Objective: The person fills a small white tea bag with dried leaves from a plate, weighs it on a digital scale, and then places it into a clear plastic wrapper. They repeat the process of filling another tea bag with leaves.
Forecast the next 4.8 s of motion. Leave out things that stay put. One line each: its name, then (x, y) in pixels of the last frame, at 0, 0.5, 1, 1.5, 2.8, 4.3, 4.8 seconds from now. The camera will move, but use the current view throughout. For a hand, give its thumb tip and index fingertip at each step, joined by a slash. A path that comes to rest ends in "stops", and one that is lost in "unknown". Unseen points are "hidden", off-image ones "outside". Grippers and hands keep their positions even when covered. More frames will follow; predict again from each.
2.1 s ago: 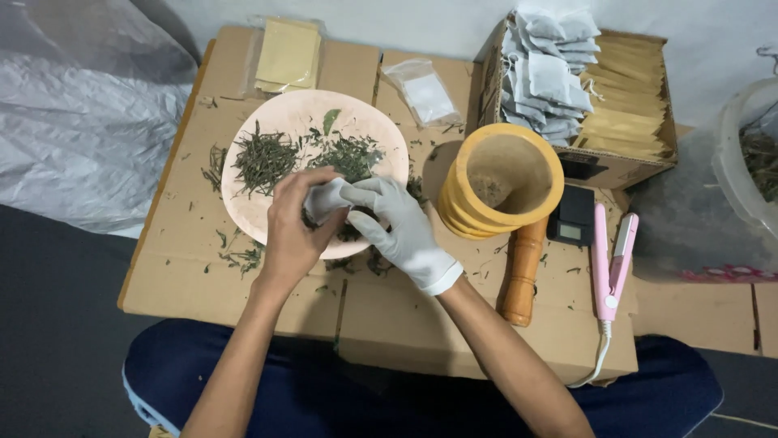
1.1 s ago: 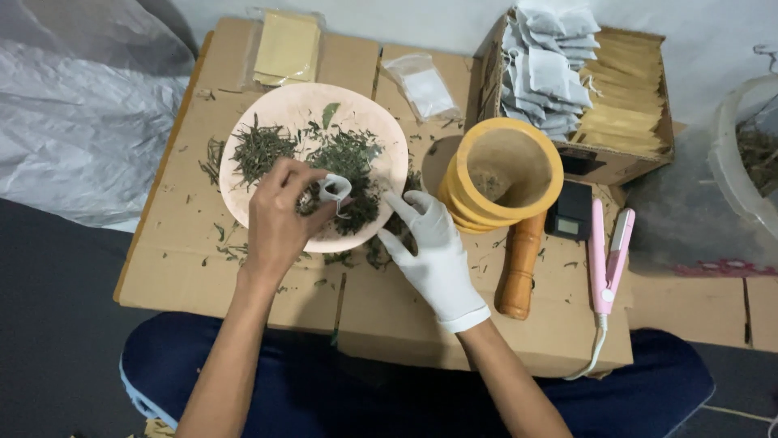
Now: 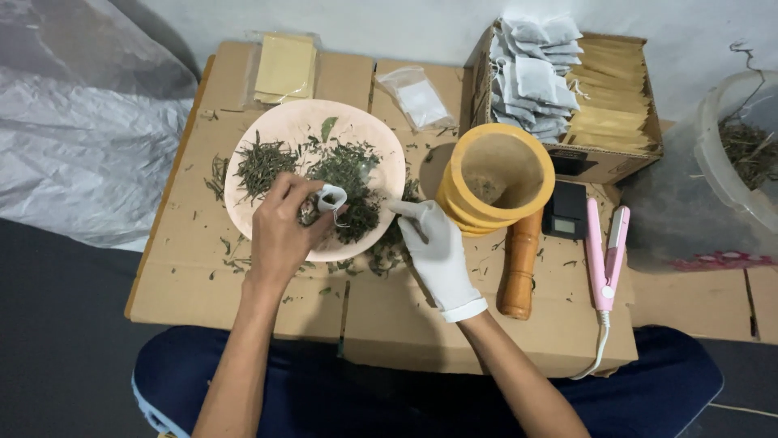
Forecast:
white drawstring tea bag: (331, 200) (332, 198) (326, 193) (332, 193) (334, 201) (320, 184) (332, 189)
clear plastic spoon: (387, 195) (377, 180) (377, 194) (378, 205) (362, 203) (369, 201) (366, 214)
left hand: (332, 215)/(322, 192) (344, 212)/(332, 190) (328, 206)/(319, 187) (335, 206)/(325, 188) (342, 211)/(337, 190) (324, 196)/(312, 169) (331, 202)/(329, 176)
right hand: (395, 218)/(390, 204) (409, 217)/(401, 194) (409, 218)/(396, 203) (403, 214)/(395, 200) (426, 199)/(402, 197) (404, 221)/(396, 206) (392, 217)/(382, 210)

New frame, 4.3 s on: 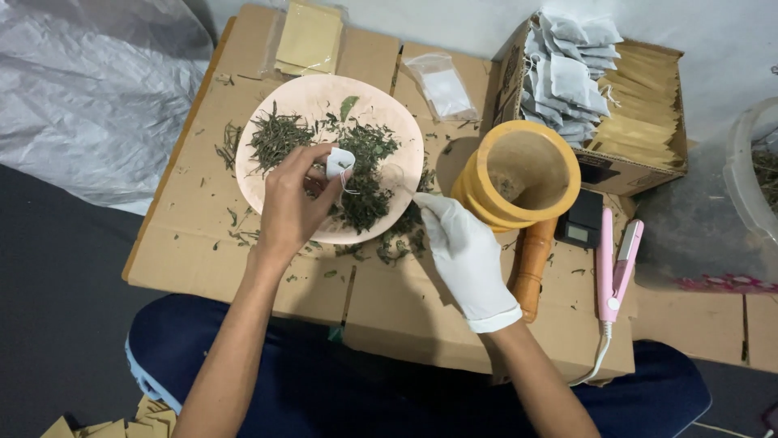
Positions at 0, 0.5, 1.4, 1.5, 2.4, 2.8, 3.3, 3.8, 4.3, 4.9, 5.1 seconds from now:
white drawstring tea bag: (340, 164) (352, 171) (352, 169) (352, 169) (351, 178) (354, 190) (366, 195) (372, 199) (378, 202) (365, 186) (368, 178)
clear plastic spoon: (401, 187) (392, 200) (394, 177) (393, 174) (394, 199) hidden hidden hidden hidden hidden hidden
left hand: (343, 177)/(334, 148) (349, 184)/(350, 157) (356, 183)/(348, 151) (357, 183)/(348, 151) (347, 174)/(347, 157) (362, 178)/(371, 173) (385, 181)/(397, 177) (383, 181)/(389, 177) (381, 203)/(371, 189) (376, 183)/(367, 162) (373, 189)/(365, 167)
right hand: (425, 212)/(419, 196) (412, 206)/(402, 199) (427, 209)/(416, 196) (424, 206)/(416, 188) (393, 226)/(393, 203) (371, 188)/(371, 175) (370, 210)/(358, 194) (384, 192)/(385, 186) (395, 184)/(395, 177) (391, 193)/(384, 183) (395, 192)/(390, 181)

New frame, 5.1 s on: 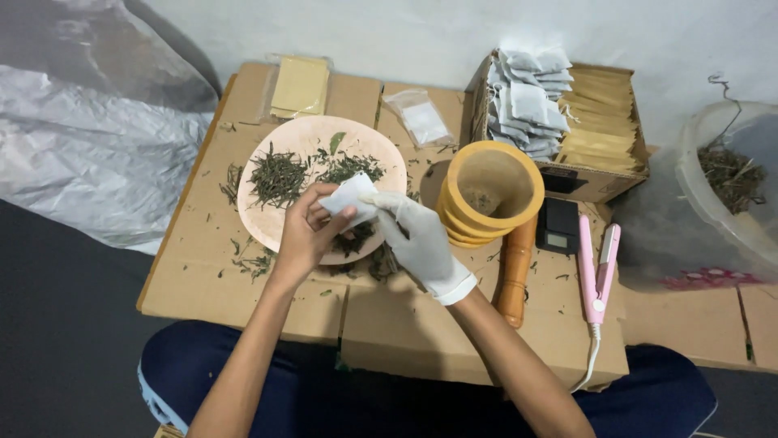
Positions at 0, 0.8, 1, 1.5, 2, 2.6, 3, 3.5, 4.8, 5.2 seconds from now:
white drawstring tea bag: (350, 200) (606, 183) (618, 191) (596, 197) (610, 202) (600, 204) (588, 206) (604, 209) (593, 233) (610, 222)
left hand: (356, 209)/(348, 191) (565, 194)/(574, 179) (605, 212)/(608, 191) (592, 219)/(595, 211) (612, 230)/(620, 202) (597, 234)/(605, 199) (590, 235)/(594, 202) (594, 235)/(605, 202) (594, 242)/(585, 240) (598, 243)/(591, 212)
right hand: (374, 210)/(369, 201) (632, 208)/(624, 186) (635, 213)/(631, 197) (609, 221)/(595, 196) (636, 229)/(619, 204) (619, 231)/(608, 212) (605, 238)/(593, 214) (628, 235)/(615, 214) (604, 242)/(619, 214) (637, 222)/(635, 217)

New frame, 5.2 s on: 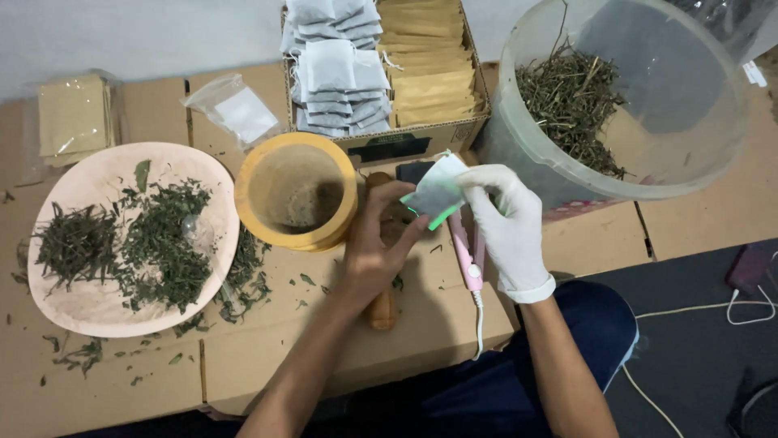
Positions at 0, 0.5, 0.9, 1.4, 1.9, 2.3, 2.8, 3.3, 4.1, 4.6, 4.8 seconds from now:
white drawstring tea bag: (436, 190) (436, 170) (435, 172) (429, 181) (431, 181) (431, 181) (428, 180) (426, 180) (434, 183) (454, 217) (412, 216)
left hand: (427, 220)/(413, 185) (417, 215)/(418, 170) (414, 214)/(422, 180) (406, 215)/(420, 192) (392, 223)/(412, 186) (394, 217)/(410, 186) (399, 216)/(411, 187) (401, 215)/(411, 186) (419, 211)/(402, 160) (425, 234)/(423, 225) (382, 230)/(382, 224)
right hand: (468, 180)/(462, 177) (469, 200)/(461, 163) (457, 200)/(451, 164) (443, 206)/(443, 174) (483, 191)/(469, 145) (482, 198)/(468, 145) (456, 193)/(441, 165) (456, 193)/(440, 174) (467, 186)/(453, 174) (489, 185)/(501, 187) (494, 222)/(497, 206)

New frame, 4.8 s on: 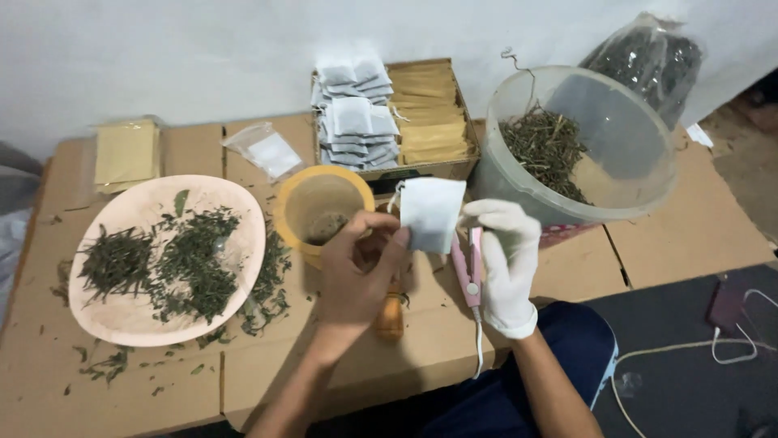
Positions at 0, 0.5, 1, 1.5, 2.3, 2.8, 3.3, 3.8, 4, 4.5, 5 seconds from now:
white drawstring tea bag: (430, 214) (386, 157) (351, 95) (346, 106) (331, 107) stops
clear plastic wrapper: (265, 151) (265, 151) (265, 151) (265, 151) (265, 151) (274, 139) (285, 143) (248, 149) (247, 150) (231, 156) (226, 170)
white drawstring tea bag: (274, 156) (274, 156) (274, 156) (274, 156) (274, 156) (282, 141) (293, 145) (261, 153) (261, 155) (240, 169) (242, 175)
left hand: (403, 233)/(402, 230) (365, 175)/(359, 154) (334, 103)/(342, 95) (325, 104)/(330, 99) (191, 151)/(191, 144) (231, 148)/(214, 131) (242, 156)/(241, 148) (198, 163)/(204, 162) (201, 171)/(207, 168) (175, 155)/(174, 154) (207, 175)/(189, 145)
right hand: (489, 227)/(491, 216) (430, 206)/(406, 166) (379, 124)/(362, 100) (387, 122)/(370, 72) (207, 217)/(208, 173) (221, 199)/(234, 155) (228, 199)/(240, 155) (233, 184)/(257, 140) (233, 182)/(260, 144) (220, 184)/(240, 151) (232, 182)/(212, 188)

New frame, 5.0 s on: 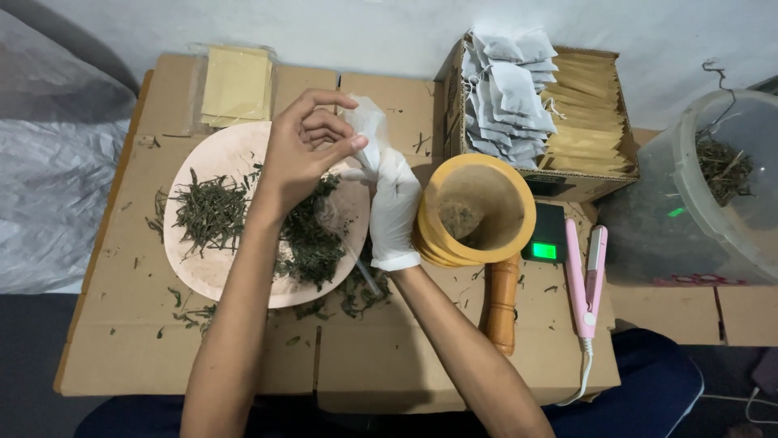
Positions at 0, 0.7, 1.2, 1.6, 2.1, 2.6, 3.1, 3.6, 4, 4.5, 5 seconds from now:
clear plastic wrapper: (366, 134) (379, 127) (378, 111) (382, 111) (385, 112) (379, 104) (384, 75) (381, 105) stops
white drawstring tea bag: (366, 140) (373, 130) (355, 123) (338, 127) (311, 109) (359, 151) (346, 157) (332, 163) (289, 218) (291, 216) (284, 221)
left hand: (366, 140)/(353, 102) (369, 147)/(358, 114) (342, 121)/(334, 114) (314, 100)/(312, 96) (280, 82)/(274, 80) (366, 149)/(368, 137) (372, 116)/(374, 116) (330, 145)/(324, 133) (267, 206)/(262, 196) (281, 234)/(267, 223) (291, 254)/(276, 231)
right hand: (386, 154)/(358, 154) (380, 150)/(371, 131) (381, 159)/(381, 132) (382, 151)/(388, 124) (365, 156)/(403, 120) (383, 150)/(388, 125) (377, 170)/(411, 126) (363, 161)/(367, 140) (343, 201)/(337, 192) (278, 254)/(292, 236) (294, 246)/(297, 241)

